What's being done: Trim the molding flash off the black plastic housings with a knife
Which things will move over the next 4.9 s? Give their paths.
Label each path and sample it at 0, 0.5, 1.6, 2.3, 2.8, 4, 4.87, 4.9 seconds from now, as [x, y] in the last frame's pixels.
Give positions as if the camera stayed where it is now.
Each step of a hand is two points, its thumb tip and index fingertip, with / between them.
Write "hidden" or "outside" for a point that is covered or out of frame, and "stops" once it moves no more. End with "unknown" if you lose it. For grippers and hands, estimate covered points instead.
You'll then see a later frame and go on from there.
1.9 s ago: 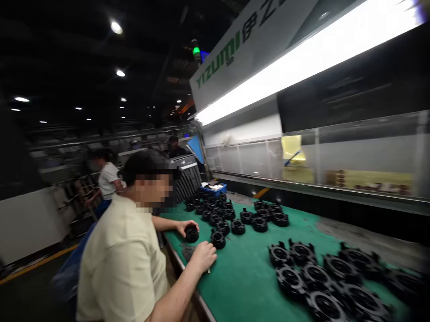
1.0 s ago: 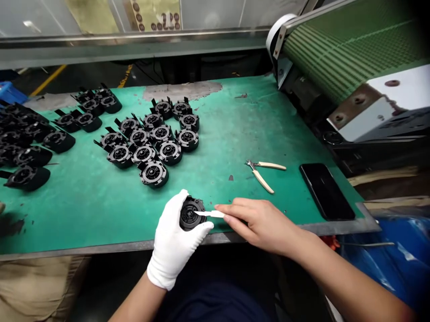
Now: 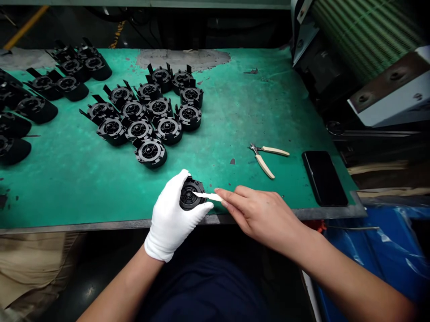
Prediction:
small trimming knife: [212, 197] [212, 198] [202, 195] [203, 194] [204, 196] [205, 194] [220, 184] [221, 184]
left hand: [209, 204]/[186, 172] [209, 204]/[187, 173] [204, 206]/[173, 170] [203, 203]/[175, 171] [203, 203]/[177, 172] [204, 204]/[179, 171] [203, 205]/[187, 187] [202, 205]/[189, 191]
right hand: [226, 203]/[216, 192] [225, 209]/[217, 193] [214, 199]/[204, 191] [213, 196]/[207, 187] [214, 198]/[215, 207] [212, 200]/[219, 205] [226, 191]/[230, 198] [227, 190]/[230, 198]

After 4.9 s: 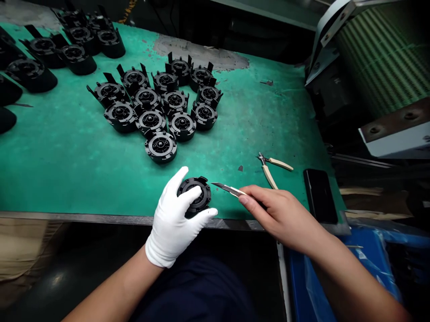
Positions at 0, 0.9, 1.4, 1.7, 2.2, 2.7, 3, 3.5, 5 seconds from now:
black round plastic housing: [196, 195] [197, 196] [195, 196] [196, 197] [197, 196] [198, 196] [199, 197] [207, 198] [207, 198]
small trimming knife: [232, 191] [221, 191] [225, 190] [216, 192] [218, 198] [217, 207] [214, 208] [231, 184] [223, 185]
left hand: [211, 209]/[200, 193] [212, 206]/[186, 171] [209, 208]/[189, 169] [208, 210]/[192, 169] [207, 209]/[194, 170] [210, 209]/[193, 171] [212, 209]/[194, 171] [214, 236]/[188, 194] [210, 230]/[194, 198]
right hand: [240, 198]/[239, 205] [221, 198]/[210, 206] [234, 198]/[223, 199] [231, 197]/[218, 189] [230, 206]/[217, 198] [228, 217]/[216, 202] [227, 220]/[213, 208] [237, 193]/[224, 183] [222, 194]/[213, 186]

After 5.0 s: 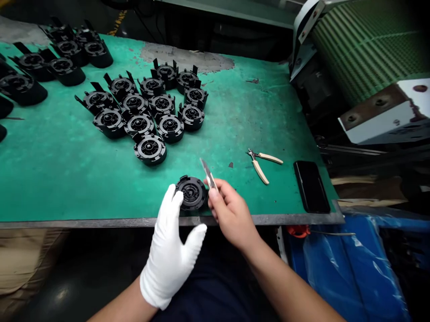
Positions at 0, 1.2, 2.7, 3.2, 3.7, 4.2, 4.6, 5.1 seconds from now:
small trimming knife: [212, 182] [206, 208] [211, 195] [218, 194] [220, 203] [220, 206] [214, 204] [229, 208]
left hand: [200, 225]/[183, 195] [206, 208]/[186, 173] [208, 206]/[188, 176] [212, 204]/[189, 176] [213, 202]/[192, 178] [199, 211]/[196, 171] [196, 209]/[197, 169] [208, 216]/[195, 177]
right hand: [210, 189]/[203, 183] [217, 216]/[205, 207] [222, 200]/[214, 189] [226, 202]/[219, 192] [230, 209]/[223, 200] [231, 209]/[222, 201] [224, 205]/[218, 199] [239, 210]/[228, 207]

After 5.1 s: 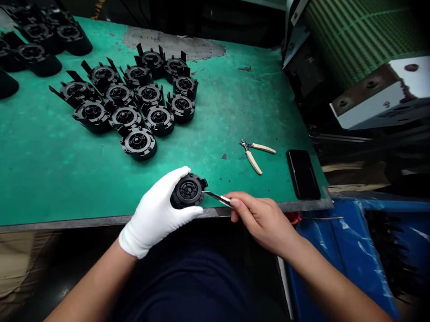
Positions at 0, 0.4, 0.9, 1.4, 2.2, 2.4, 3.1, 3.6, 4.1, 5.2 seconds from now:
small trimming knife: [222, 199] [208, 213] [206, 209] [209, 211] [209, 188] [208, 194] [207, 189] [206, 186] [210, 199] [201, 200]
left hand: [201, 209]/[187, 170] [205, 211]/[184, 173] [204, 210]/[183, 173] [196, 204]/[183, 165] [186, 201]/[180, 165] [187, 202]/[181, 166] [195, 196]/[182, 167] [197, 195]/[184, 169] [187, 200]/[175, 160] [190, 203]/[184, 161]
right hand: [232, 201]/[222, 199] [219, 223]/[206, 210] [217, 219]/[205, 205] [222, 215]/[208, 209] [221, 193]/[212, 186] [219, 195]/[210, 188] [216, 193]/[209, 183] [214, 191]/[208, 182] [220, 206]/[209, 197] [211, 206]/[199, 199]

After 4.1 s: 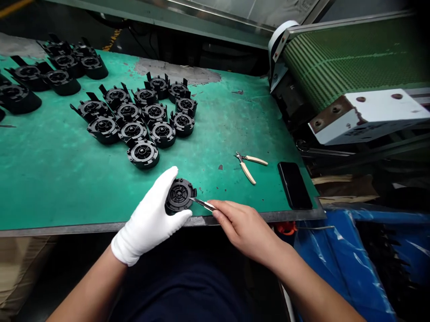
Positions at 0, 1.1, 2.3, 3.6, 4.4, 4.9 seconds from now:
black round plastic housing: [179, 196] [183, 196] [177, 200] [161, 195] [163, 194] [170, 209]
small trimming knife: [208, 206] [199, 207] [185, 236] [195, 204] [191, 200] [206, 214]
left hand: [186, 206]/[176, 168] [188, 210]/[184, 170] [187, 210]/[168, 180] [174, 208]/[152, 171] [174, 203]/[157, 172] [174, 200]/[167, 179]
right hand: [217, 212]/[206, 204] [208, 212]/[197, 206] [185, 241]/[172, 257] [203, 208]/[194, 201] [198, 202]/[192, 198] [191, 235]/[189, 196]

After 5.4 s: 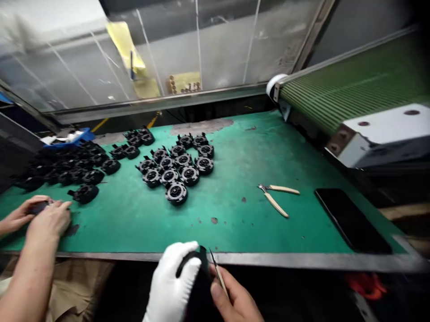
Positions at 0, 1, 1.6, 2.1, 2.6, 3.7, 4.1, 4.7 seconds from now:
black round plastic housing: [196, 270] [190, 263] [204, 270] [224, 267] [200, 255] [201, 265] [201, 266] [200, 270]
small trimming knife: [220, 276] [208, 274] [232, 280] [238, 241] [226, 277] [219, 272] stops
left hand: [193, 256]/[193, 244] [190, 266]/[188, 247] [204, 277]/[199, 249] [240, 277]/[224, 226] [206, 260]/[203, 235] [211, 275]/[208, 272] [210, 275]/[208, 268] [211, 281]/[209, 278]
right hand: [216, 283]/[207, 265] [210, 269]/[219, 298] [217, 280]/[214, 257] [228, 247]/[216, 255] [229, 276]/[217, 282] [225, 271]/[228, 299] [226, 275]/[228, 303] [225, 274]/[223, 294]

